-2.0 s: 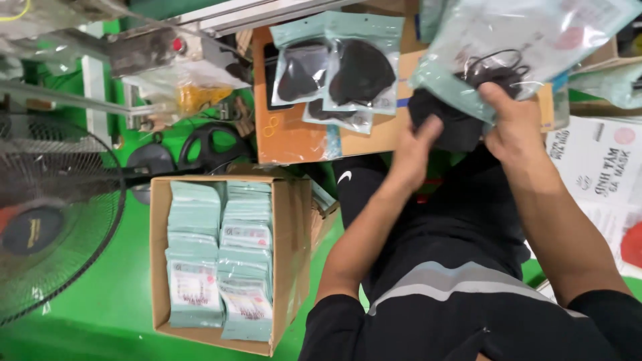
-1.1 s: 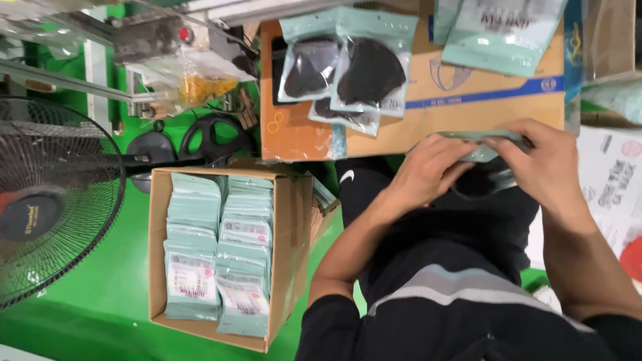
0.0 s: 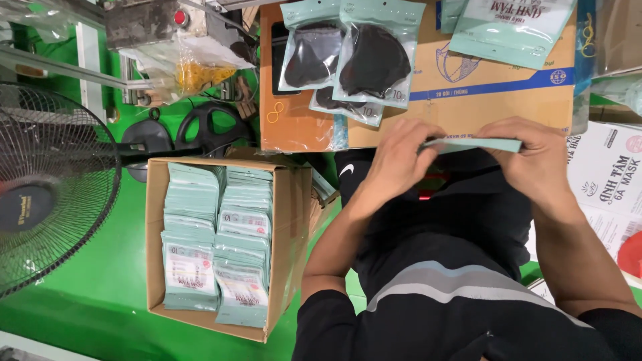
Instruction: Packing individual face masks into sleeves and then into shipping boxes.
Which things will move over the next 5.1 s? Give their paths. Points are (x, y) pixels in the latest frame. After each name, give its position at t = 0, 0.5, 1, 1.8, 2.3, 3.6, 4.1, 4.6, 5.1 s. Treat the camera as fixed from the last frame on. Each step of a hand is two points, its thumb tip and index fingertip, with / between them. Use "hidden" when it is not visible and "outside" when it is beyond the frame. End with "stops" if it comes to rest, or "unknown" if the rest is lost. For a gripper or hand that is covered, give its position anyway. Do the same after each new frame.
mint plastic mask sleeve: (473, 147) (475, 147) (467, 135) (394, 10) (408, 31) stops
stack of black masks: (471, 163) (473, 159) (466, 145) (399, 0) hidden (415, 42) stops
mint plastic mask sleeve: (512, 25) (512, 25) (512, 25) (512, 25) (512, 25) (526, 12) (540, 19) (569, 46) (540, 74)
stack of black masks: hidden hidden hidden outside (392, 21) (425, 74) (477, 90) (487, 113) (508, 99)
left hand: (441, 151)/(443, 138) (423, 144)/(425, 135) (429, 138)/(438, 122) outside outside (428, 91)/(396, 28) (467, 91)/(465, 85) (473, 110)/(467, 97) (450, 123)/(455, 120)
right hand: (480, 142)/(481, 138) (497, 127)/(502, 125) (466, 126)/(468, 122) (383, 95)/(387, 59) (451, 74)/(504, 26) (529, 49)/(530, 46) (551, 44)/(555, 46) (540, 99)/(611, 64) (488, 127)/(496, 114)

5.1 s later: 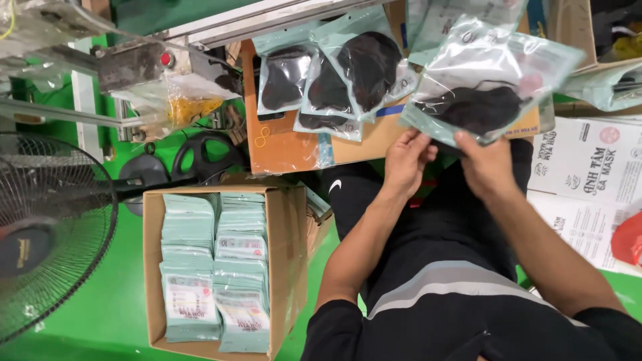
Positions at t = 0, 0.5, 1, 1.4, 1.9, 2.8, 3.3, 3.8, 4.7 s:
mint plastic mask sleeve: (492, 85) (463, 149) (464, 173) (467, 169) (463, 157) (397, 61) stops
stack of black masks: (476, 110) (469, 165) (465, 186) (466, 183) (460, 171) (402, 74) stops
red tape dispenser: (629, 241) (629, 241) (629, 241) (629, 241) (629, 241) outside (633, 292) outside (611, 283)
stack of flat white cartons: (587, 180) (587, 180) (587, 180) (587, 180) (587, 180) (587, 180) (587, 180) outside outside
white printed shipping carton: hidden hidden hidden hidden hidden (596, 205) (596, 205) (572, 209) (590, 231)
left hand: (423, 135)/(429, 133) (436, 157)/(439, 150) (446, 172)/(447, 160) (444, 170)/(447, 158) (422, 150)/(424, 139) (556, 208)/(570, 187) (558, 185)/(584, 153) (516, 177)/(484, 189) (572, 206)/(551, 176)
right hand: (457, 136)/(462, 124) (468, 168)/(483, 146) (477, 165)/(478, 158) (484, 160)/(481, 157) (503, 132)/(508, 130) (587, 236)/outside (585, 287)/(629, 307) (641, 267)/outside (575, 283)/(596, 292)

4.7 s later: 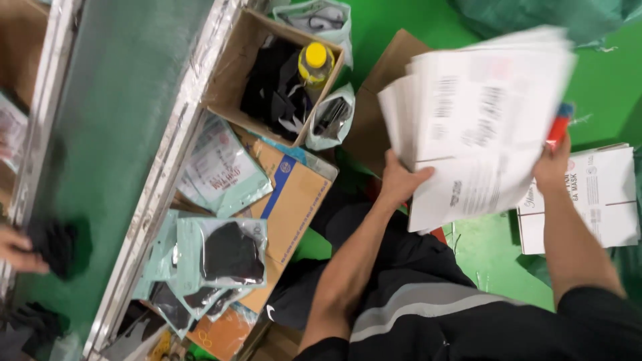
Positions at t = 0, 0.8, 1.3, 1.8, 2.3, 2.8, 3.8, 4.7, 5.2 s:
red tape dispenser: (559, 125) (462, 237) (568, 264) outside (623, 100) (606, 138) (589, 134) (542, 140) (528, 151)
stack of flat white cartons: (476, 125) (482, 119) (430, 208) stops
white printed shipping carton: (487, 125) (483, 130) (475, 142) (512, 147) (512, 131) (481, 165) (478, 162) (460, 189) (448, 174)
left hand: (432, 166)/(403, 146) (453, 174)/(471, 156) (437, 189)/(444, 176) (469, 203)/(476, 184) (457, 146)/(447, 141) (436, 117)/(420, 92) (522, 169)/(459, 120) (423, 244)/(445, 185) (437, 166)/(400, 121)
right hand: (543, 141)/(568, 125) (469, 245)/(468, 229) (575, 262)/(574, 248) (624, 141)/outside (598, 106)/(638, 85) (540, 183)/outside (538, 151)/(617, 165) (577, 161)/(569, 144) (503, 181)/(566, 148)

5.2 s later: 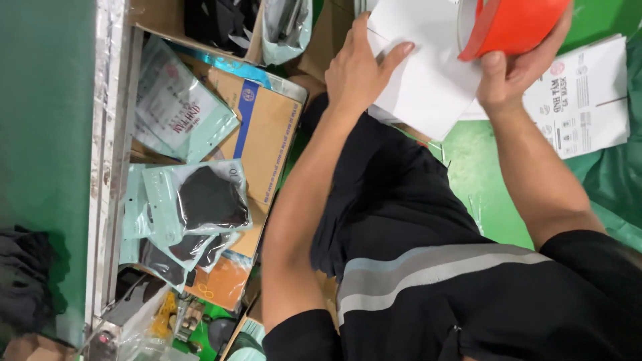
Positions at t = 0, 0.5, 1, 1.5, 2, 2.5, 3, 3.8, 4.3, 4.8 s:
red tape dispenser: (514, 25) (515, 69) (497, 85) (475, 73) (463, 81) (453, 76) (438, 71) (571, 103) (570, 29) (496, 45)
white printed shipping carton: (426, 65) (438, 70) (424, 83) (443, 107) (438, 95) (441, 98) (443, 103) (451, 65) (436, 39) (404, 43)
left hand: (413, 58)/(364, 12) (425, 56)/(371, 20) (443, 51)/(449, 74) (372, 23)/(383, 32) (377, 66)/(369, 58) (376, 88)/(359, 63) (405, 125)/(404, 24) (394, 100)/(404, 4) (476, 106)/(486, 76) (470, 96)/(452, 35)
right hand: (490, 56)/(559, 0) (536, 103)/(529, 53) (511, 111)/(517, 68) (490, 98)/(505, 55) (480, 92)/(488, 65) (471, 77)/(477, 52) (455, 76)/(461, 49) (595, 113)/(580, 93) (564, 39)/(583, 19) (487, 66)/(514, 38)

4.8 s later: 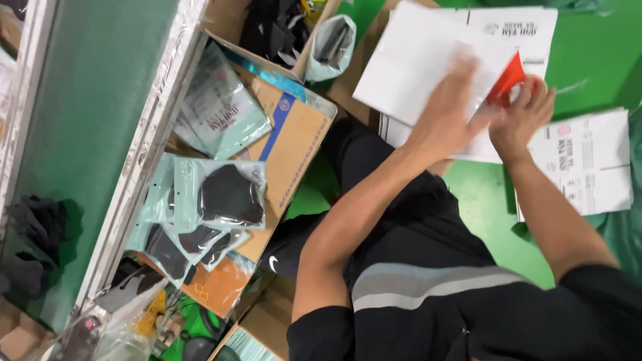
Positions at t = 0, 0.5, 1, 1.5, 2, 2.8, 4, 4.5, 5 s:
mint plastic mask sleeve: (160, 193) (160, 193) (160, 193) hidden hidden (194, 227) (521, 25) (460, 11) hidden
mint plastic mask sleeve: (220, 195) (220, 195) (220, 195) (220, 195) (220, 195) (225, 248) (514, 28) (455, 23) hidden
stack of black masks: (231, 197) (231, 197) (231, 197) (231, 197) (231, 197) (233, 253) (509, 30) (466, 23) hidden
mint sleeve of black masks: (196, 241) (196, 241) (196, 241) (196, 241) (196, 241) (171, 247) hidden hidden hidden
mint sleeve of black masks: (164, 253) (164, 253) (164, 253) (164, 253) (164, 253) (164, 253) (164, 253) (137, 306) (174, 271)
red tape dispenser: (510, 82) (517, 67) stops
white printed shipping carton: (426, 68) (444, 57) (505, 49) (501, 10) (438, 40) stops
left hand: (485, 118)/(474, 60) (415, 80)/(370, 51) (404, 88)/(396, 63) (409, 43)/(404, 23) (194, 283)/(176, 281) (193, 250)/(172, 261) (167, 257)/(139, 287) (161, 252)/(128, 274) (190, 285)/(162, 293)
right hand: (500, 100)/(527, 77) (478, 68)/(447, 72) (597, 28)/(576, 2) (616, 14)/(569, 5) (350, 179)/(330, 150) (240, 240)/(216, 202) (178, 264)/(152, 285) (187, 267)/(177, 270) (172, 294)/(177, 279)

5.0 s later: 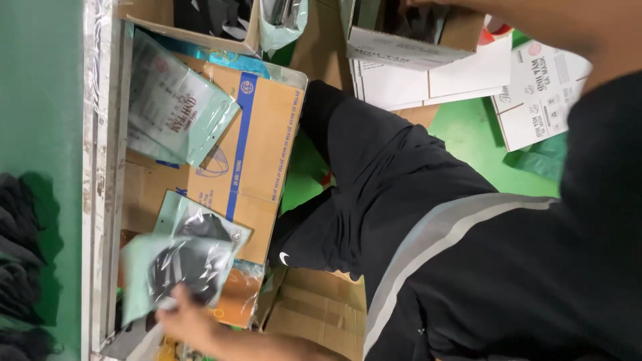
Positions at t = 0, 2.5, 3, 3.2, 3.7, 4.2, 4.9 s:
stack of black masks: (18, 211) (37, 209) (231, 211) (252, 235) (258, 240) (236, 259) (221, 289)
mint plastic mask sleeve: (179, 102) (179, 102) (179, 102) (179, 102) (179, 102) (231, 124) (248, 164)
left hand: (190, 301)/(157, 316) (51, 220)/outside (246, 237)/(219, 227) (258, 269)/(222, 270) (272, 256)/(242, 268) (247, 292)/(234, 290) (220, 312)/(171, 343)

